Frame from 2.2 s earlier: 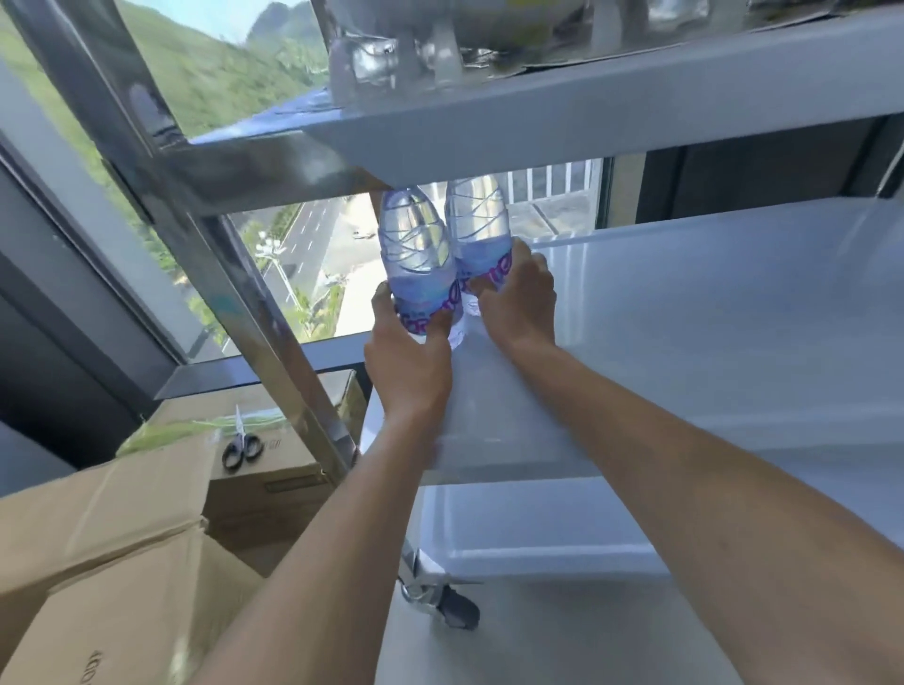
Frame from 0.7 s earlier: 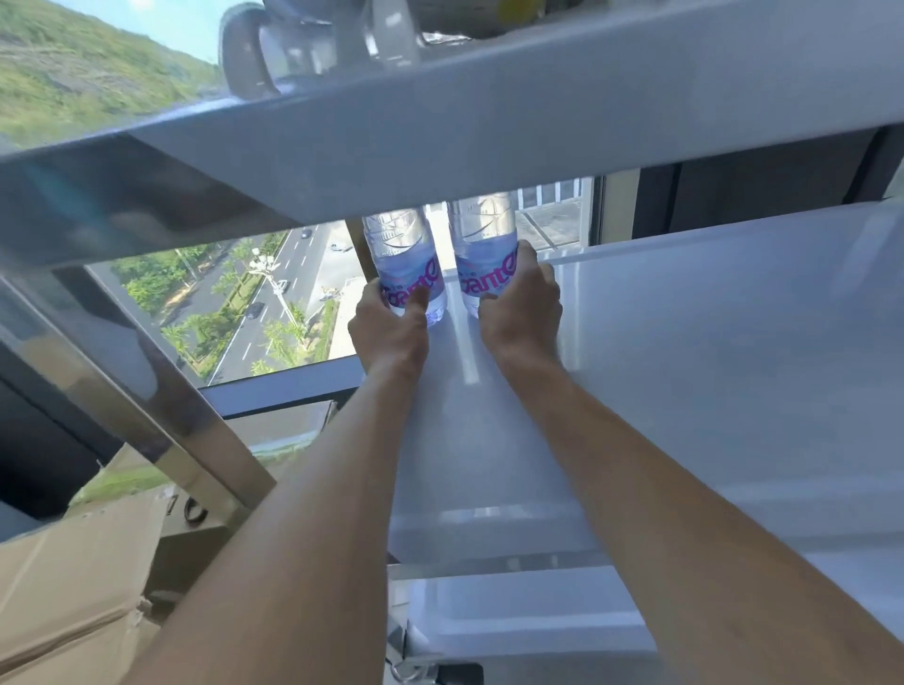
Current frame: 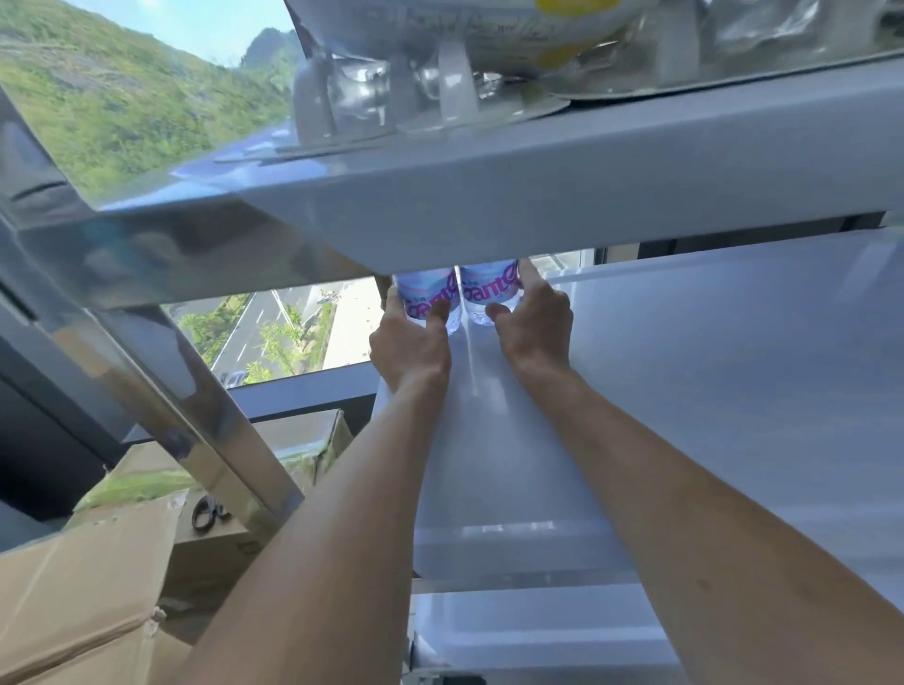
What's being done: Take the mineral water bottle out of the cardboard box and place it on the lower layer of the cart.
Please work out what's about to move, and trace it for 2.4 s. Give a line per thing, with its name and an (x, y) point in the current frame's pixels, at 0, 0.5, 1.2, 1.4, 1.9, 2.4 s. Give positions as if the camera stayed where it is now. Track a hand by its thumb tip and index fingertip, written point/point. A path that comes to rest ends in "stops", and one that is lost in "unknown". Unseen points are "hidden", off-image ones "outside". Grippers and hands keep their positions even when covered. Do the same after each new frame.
clear mineral water bottle: (428, 288) (406, 313) stops
left hand: (438, 297)/(407, 290) (443, 419)/(421, 356) unknown
right hand: (491, 308)/(514, 269) (573, 433)/(579, 360) unknown

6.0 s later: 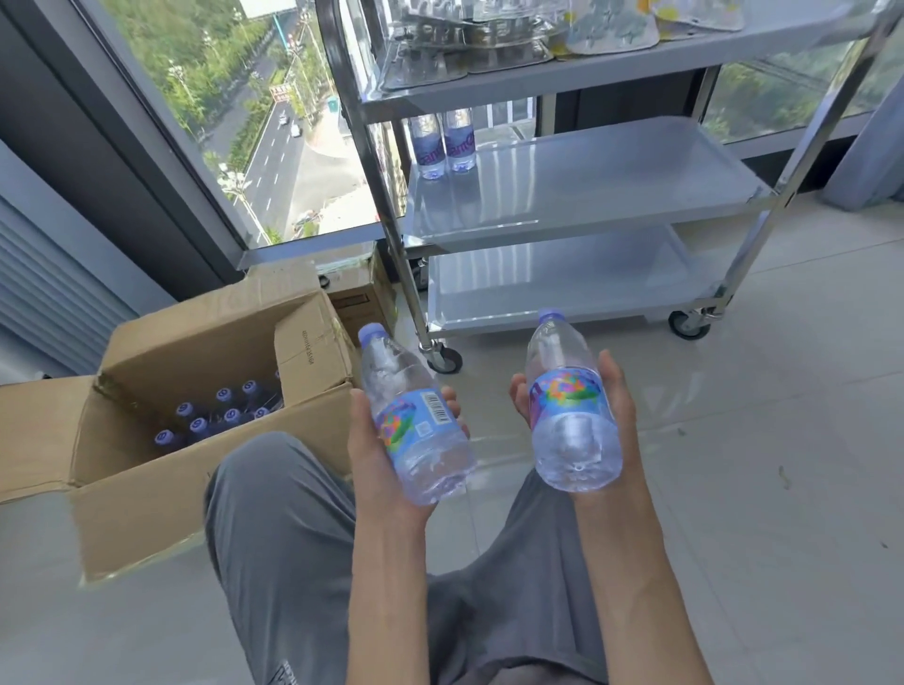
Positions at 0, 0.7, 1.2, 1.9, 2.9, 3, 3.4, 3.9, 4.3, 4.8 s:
clear mineral water bottle: (412, 417) (404, 431) (430, 426) (464, 384) (436, 180) (437, 175) (432, 169) (430, 166) (432, 162) (427, 145)
clear mineral water bottle: (568, 404) (535, 406) (533, 400) (532, 372) (485, 165) (483, 158) (472, 158) (457, 145) stops
left hand: (382, 382)/(440, 383) (366, 391)/(431, 391) (414, 391)/(452, 390) (464, 342)/(514, 356) (449, 185)/(433, 172) (449, 176)/(434, 162) (444, 171)/(430, 156) (440, 165)/(423, 156) (441, 162)/(425, 151) (433, 145)/(421, 141)
right hand: (591, 345)/(520, 373) (562, 353)/(493, 380) (543, 366)/(505, 386) (534, 353)/(523, 364) (485, 187)/(492, 163) (482, 174)/(494, 150) (473, 169)/(485, 143) (452, 155)/(467, 136) (459, 158)/(478, 132) (466, 158)/(477, 135)

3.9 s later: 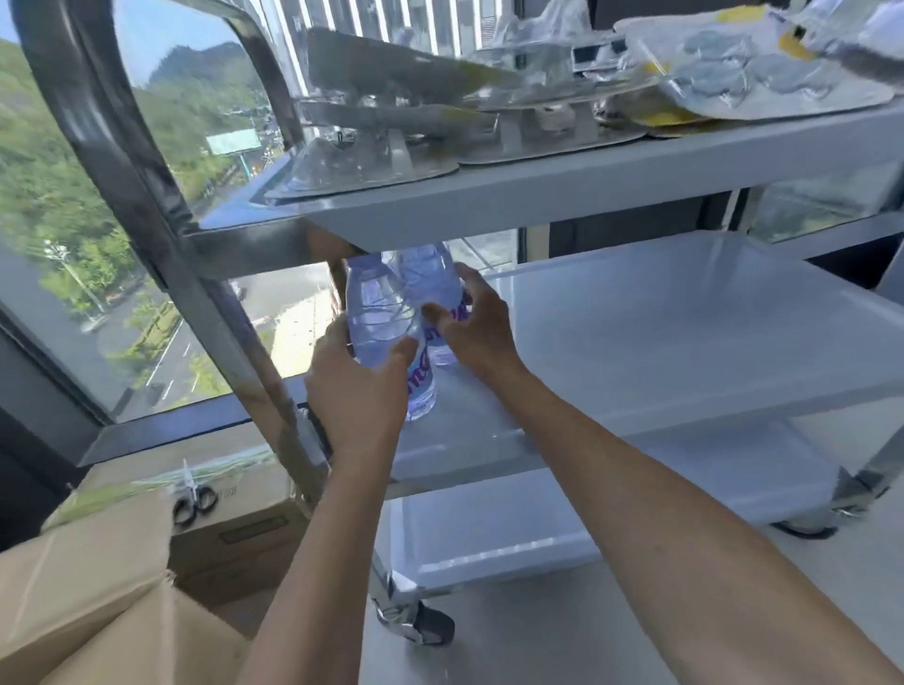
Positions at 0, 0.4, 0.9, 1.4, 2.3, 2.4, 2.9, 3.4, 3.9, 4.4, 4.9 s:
clear mineral water bottle: (387, 336) (390, 327) (380, 289) (380, 285) (380, 288) (381, 289) (383, 286) (386, 303) (390, 311) stops
left hand: (407, 333)/(372, 316) (407, 328)/(376, 307) (389, 289)/(368, 283) (384, 296)/(380, 304) (396, 317)/(373, 303) (395, 317)/(372, 303) (400, 319)/(369, 306) (399, 325)/(347, 302) (348, 515)/(347, 487) outside outside
right hand: (424, 306)/(447, 272) (435, 306)/(464, 264) (447, 304)/(462, 268) (432, 310)/(460, 280) (433, 309)/(457, 281) (432, 311)/(456, 281) (437, 313)/(461, 289) (449, 322)/(479, 285) (519, 484)/(518, 416) outside outside

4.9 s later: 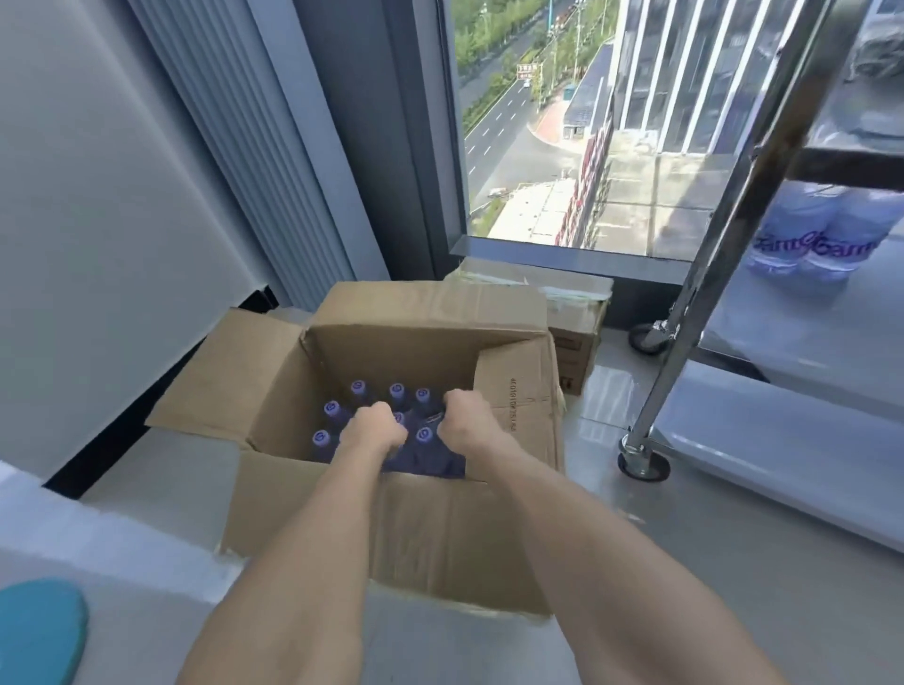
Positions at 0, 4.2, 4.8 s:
left hand: (393, 426)/(381, 422) outside outside
right hand: (450, 419)/(449, 412) outside outside

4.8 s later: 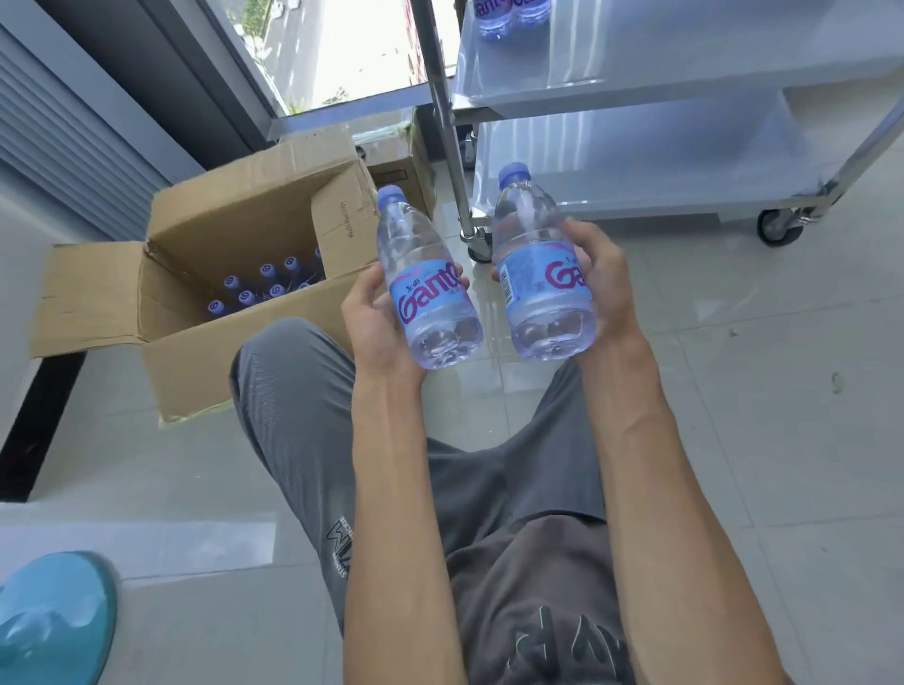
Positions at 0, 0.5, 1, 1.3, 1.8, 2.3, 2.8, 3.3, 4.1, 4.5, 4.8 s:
clear mineral water bottle: (425, 281) (431, 287) (473, 303) (491, 241) (489, 37) outside outside outside outside stops
clear mineral water bottle: (540, 266) (547, 268) (558, 216) (576, 87) (569, 46) (557, 53) outside outside outside outside outside
left hand: (400, 255)/(447, 260) (422, 270)/(445, 268) (464, 276)/(483, 283) (487, 220)/(486, 225) (483, 2)/(471, 32) outside outside outside (501, 8)/outside (499, 11)/outside (494, 18)/outside
right hand: (544, 221)/(509, 239) (533, 238)/(529, 259) (545, 206)/(563, 191) (560, 77)/(591, 63) (557, 20)/(580, 22) (548, 25)/(579, 14) outside (528, 21)/outside (530, 5)/outside (525, 12)/outside (527, 25)/outside

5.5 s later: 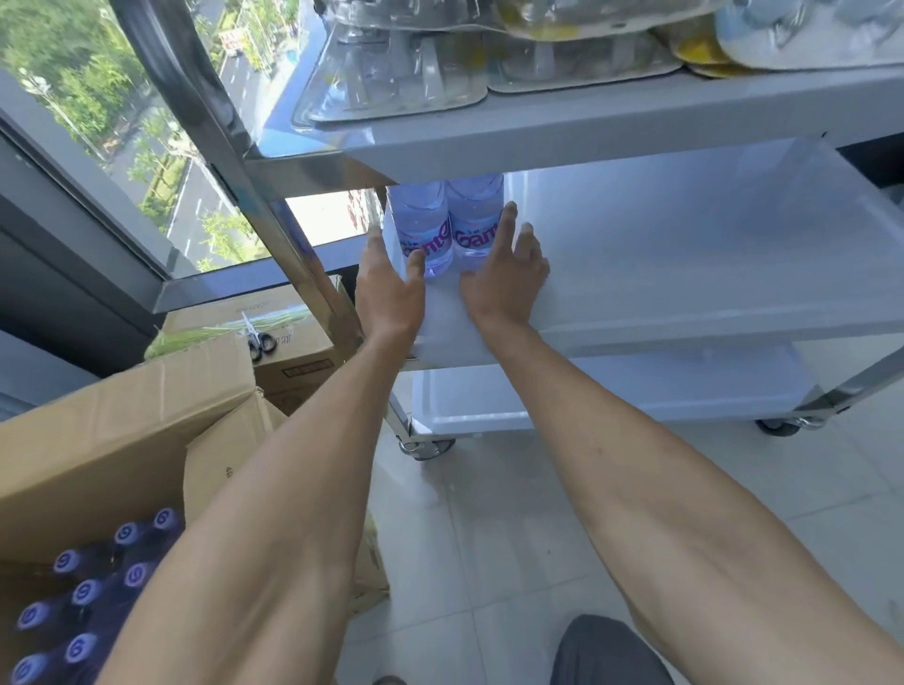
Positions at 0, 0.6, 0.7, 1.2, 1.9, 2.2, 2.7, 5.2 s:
left hand: (416, 249)/(371, 226) (171, 529)/(186, 513) (24, 628)/(20, 594) outside (123, 610)/(125, 609) (106, 637)/(112, 625) (91, 646)/(75, 630) outside
right hand: (474, 267)/(516, 209) (368, 487)/(353, 447) (245, 540)/(219, 528) (91, 675)/(95, 660) (147, 531)/(195, 486) (180, 596)/(203, 563) (179, 650)/(198, 616) outside

